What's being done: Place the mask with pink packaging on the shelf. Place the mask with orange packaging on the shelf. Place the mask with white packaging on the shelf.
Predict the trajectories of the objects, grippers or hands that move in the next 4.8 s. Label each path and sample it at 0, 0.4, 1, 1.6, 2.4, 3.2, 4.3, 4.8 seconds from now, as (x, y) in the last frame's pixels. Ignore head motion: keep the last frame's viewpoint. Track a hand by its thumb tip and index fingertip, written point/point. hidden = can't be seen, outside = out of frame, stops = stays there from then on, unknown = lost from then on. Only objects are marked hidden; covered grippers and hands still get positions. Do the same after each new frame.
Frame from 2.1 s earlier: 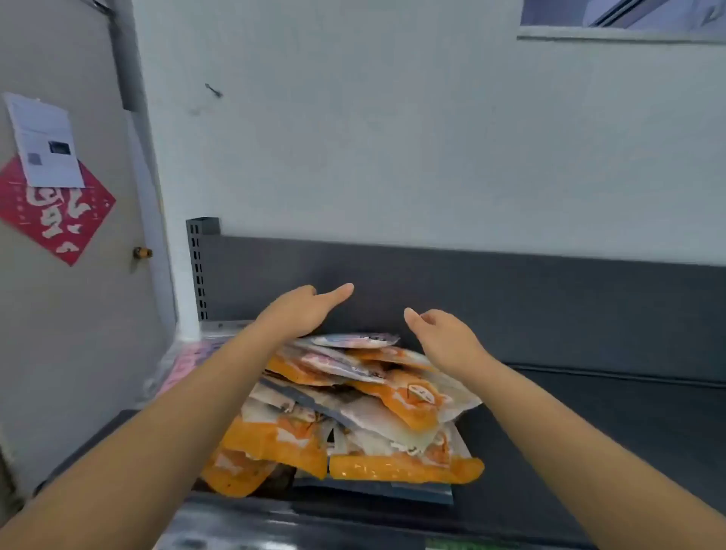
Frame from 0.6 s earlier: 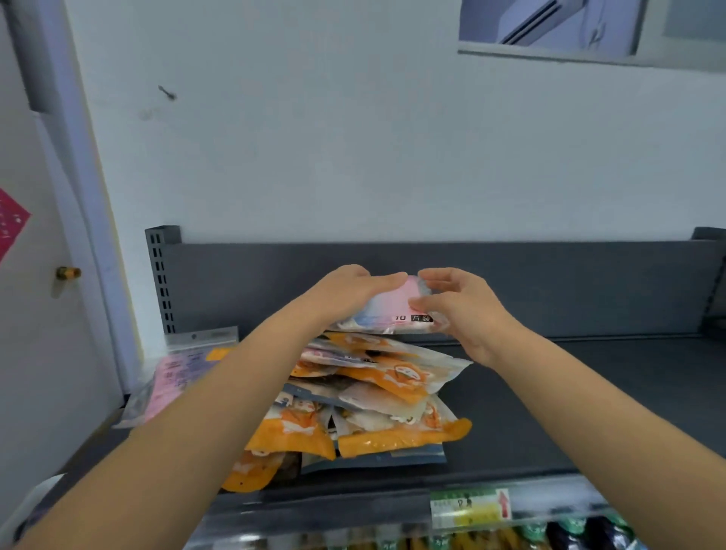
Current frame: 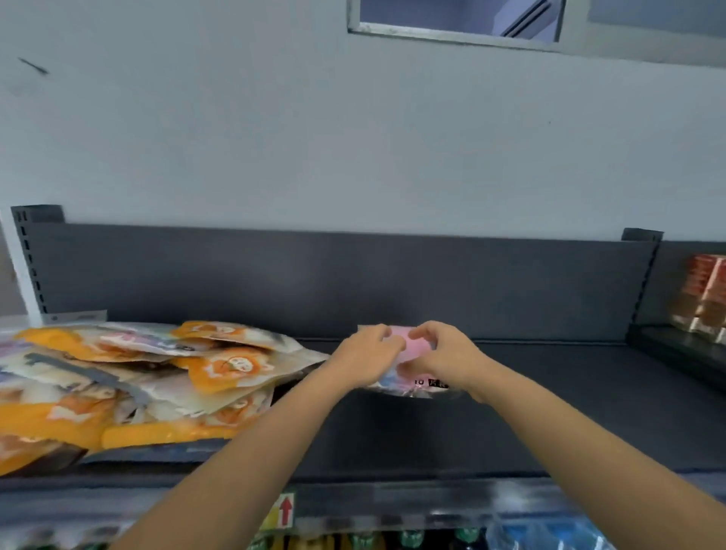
pink and blue mask pack: (405, 361) (400, 383) (390, 379) stops
orange and white mask pack: (233, 335) (233, 335) (233, 335) (260, 337) (360, 290) (500, 357) (470, 371) (470, 371)
left hand: (400, 341)/(395, 338) (404, 366)/(388, 378) (361, 319)/(341, 289) (237, 325)/(226, 298) (351, 258)/(343, 275) (497, 341)/(472, 342) (185, 297)/(137, 304) (182, 307)/(163, 315)
right hand: (400, 371)/(406, 336) (404, 398)/(405, 363) (340, 348)/(352, 332) (286, 346)/(277, 330) (405, 231)/(389, 232) (519, 349)/(530, 359) (222, 312)/(244, 317) (196, 325)/(210, 339)

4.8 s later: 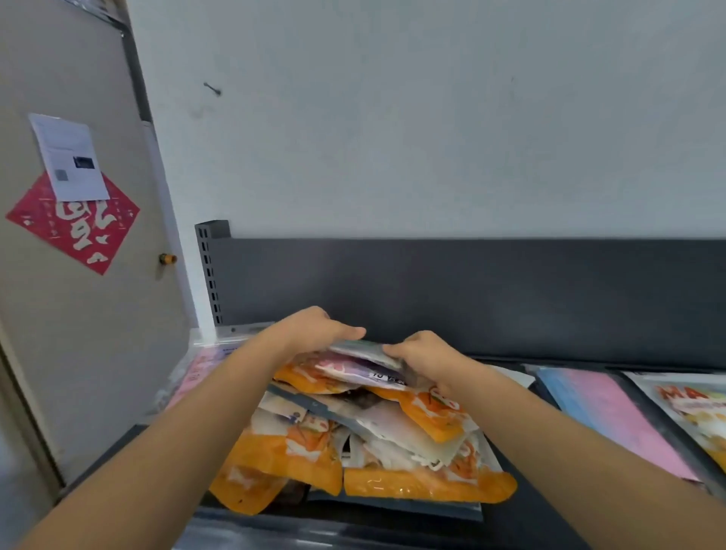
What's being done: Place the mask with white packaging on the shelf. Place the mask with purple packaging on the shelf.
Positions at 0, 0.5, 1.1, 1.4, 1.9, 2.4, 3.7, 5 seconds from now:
white mask pack with green label: (365, 352) (489, 363) outside outside outside outside stops
purple and pink mask pack: (361, 372) (361, 372) (361, 372) (361, 372) (361, 372) (361, 372) (374, 371) (389, 380)
left hand: (366, 328)/(335, 332) (495, 336)/(448, 347) outside outside outside outside/(683, 427) (394, 337)/(344, 347) (385, 343)/(359, 353)
right hand: (379, 347)/(393, 363) (511, 342)/(526, 356) outside outside outside outside (388, 348)/(398, 355) (396, 362)/(420, 357)

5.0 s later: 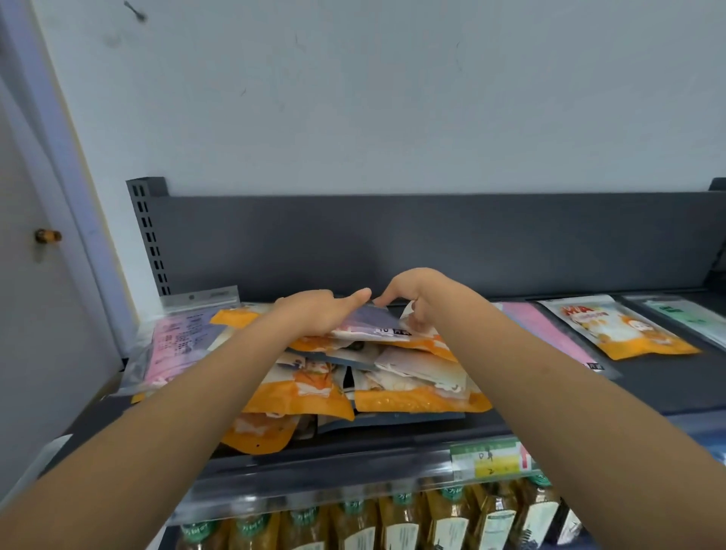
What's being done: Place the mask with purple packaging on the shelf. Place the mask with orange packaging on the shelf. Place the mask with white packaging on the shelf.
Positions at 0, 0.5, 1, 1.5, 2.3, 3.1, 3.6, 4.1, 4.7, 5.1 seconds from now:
purple and pink mask pack: (369, 323) (414, 303) (571, 297) (556, 337) stops
orange and white mask pack: (425, 342) (425, 342) (425, 342) (425, 342) (467, 301) (640, 309) (623, 318) stops
white mask pack with green label: (420, 367) (420, 367) (420, 367) (420, 367) (420, 367) (420, 367) (420, 367) (423, 351) (444, 326) (636, 297)
left hand: (369, 287)/(334, 304) (416, 262)/(381, 283) (579, 285)/(506, 269) (509, 299)/(468, 284) (462, 279)/(420, 300) (662, 308)/(617, 300) (618, 298)/(577, 297) (437, 332)/(386, 333) (464, 323)/(403, 314) (662, 291)/(623, 301)
right hand: (377, 304)/(393, 301) (441, 287)/(436, 275) (603, 284)/(592, 270) (580, 324)/(577, 325) (508, 311)/(495, 291) (669, 304)/(663, 291) (621, 284)/(607, 274) (465, 329)/(464, 331) (480, 330)/(483, 303) (698, 291)/(697, 268)

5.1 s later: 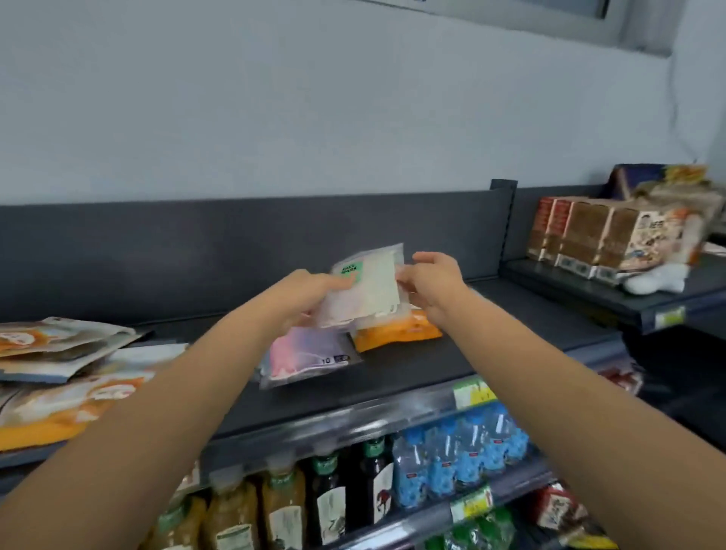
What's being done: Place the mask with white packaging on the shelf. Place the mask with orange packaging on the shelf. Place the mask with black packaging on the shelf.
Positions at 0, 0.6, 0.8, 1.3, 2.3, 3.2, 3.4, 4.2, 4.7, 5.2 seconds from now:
white mask pack with green label: (363, 289) (489, 306) (489, 315) (482, 317) stops
orange and white mask pack: (40, 336) (40, 336) (40, 336) (40, 336) (37, 343) (144, 300) (225, 296) (407, 293) (394, 297) (391, 301)
left hand: (358, 282)/(343, 295) (527, 289)/(484, 296) (523, 289)/(477, 295) (370, 281)/(315, 279) outside (99, 281)/(114, 282) (191, 287)/(198, 293) (404, 263)/(385, 276) (392, 270)/(375, 280) (305, 275)/(270, 304)
right hand: (399, 279)/(411, 259) (509, 298)/(507, 287) (505, 291)/(505, 281) (370, 285)/(363, 271) (66, 318)/(87, 319) (172, 300)/(217, 281) (264, 297)/(269, 300) (433, 285)/(436, 291) (415, 286)/(420, 290) (359, 280)/(358, 269)

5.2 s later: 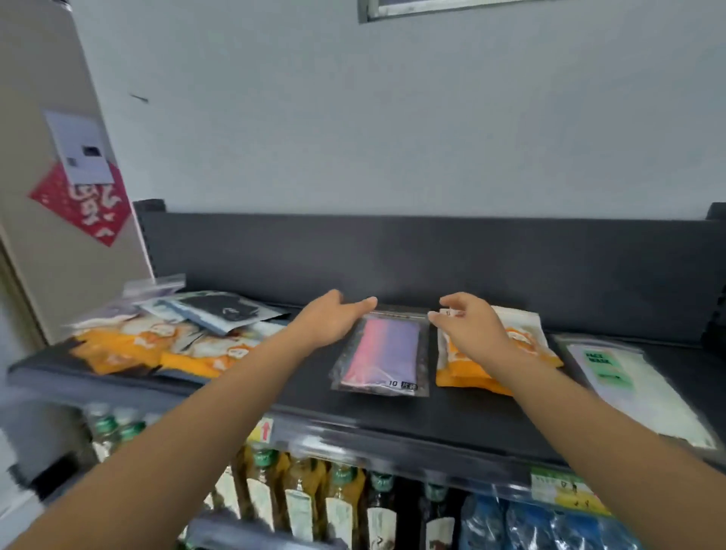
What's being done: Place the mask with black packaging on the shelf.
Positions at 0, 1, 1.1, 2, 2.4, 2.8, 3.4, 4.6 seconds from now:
white mask pack with green label: (630, 388) (630, 388) (630, 388) (630, 388) (630, 388) (630, 388) (630, 388) (612, 387)
black mask pack: (221, 308) (249, 319) (250, 317) (499, 327) (682, 356) (719, 361) (675, 366) (695, 391)
left hand: (374, 296)/(346, 315) (205, 284)/(192, 284) (206, 280)/(196, 281) (479, 319)/(453, 323) (688, 352)/(632, 342) (716, 353)/(667, 349) (684, 361)/(632, 362) (713, 432)/(620, 351)
right hand: (431, 311)/(439, 298) (226, 314)/(247, 318) (232, 318)/(252, 315) (576, 371)/(589, 339) outside outside (724, 374)/outside (685, 376)/(708, 389)

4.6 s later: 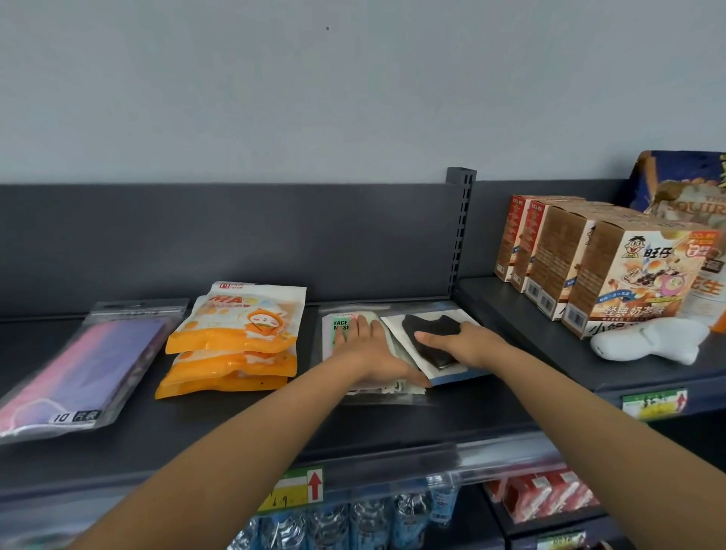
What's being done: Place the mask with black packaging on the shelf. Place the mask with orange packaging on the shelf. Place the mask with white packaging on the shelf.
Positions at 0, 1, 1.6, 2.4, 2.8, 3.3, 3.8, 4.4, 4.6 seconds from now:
orange and white mask pack: outside outside outside outside outside (175, 294) (228, 300) (76, 322) hidden
left hand: (427, 381)/(376, 315) (387, 305)/(354, 269) outside outside outside (140, 293)/(134, 302) (197, 282)/(178, 292) outside outside
right hand: (412, 333)/(442, 337) (410, 329)/(449, 335) (123, 330)/(179, 296) outside outside (209, 289)/(237, 286) (252, 270)/(291, 287) outside outside

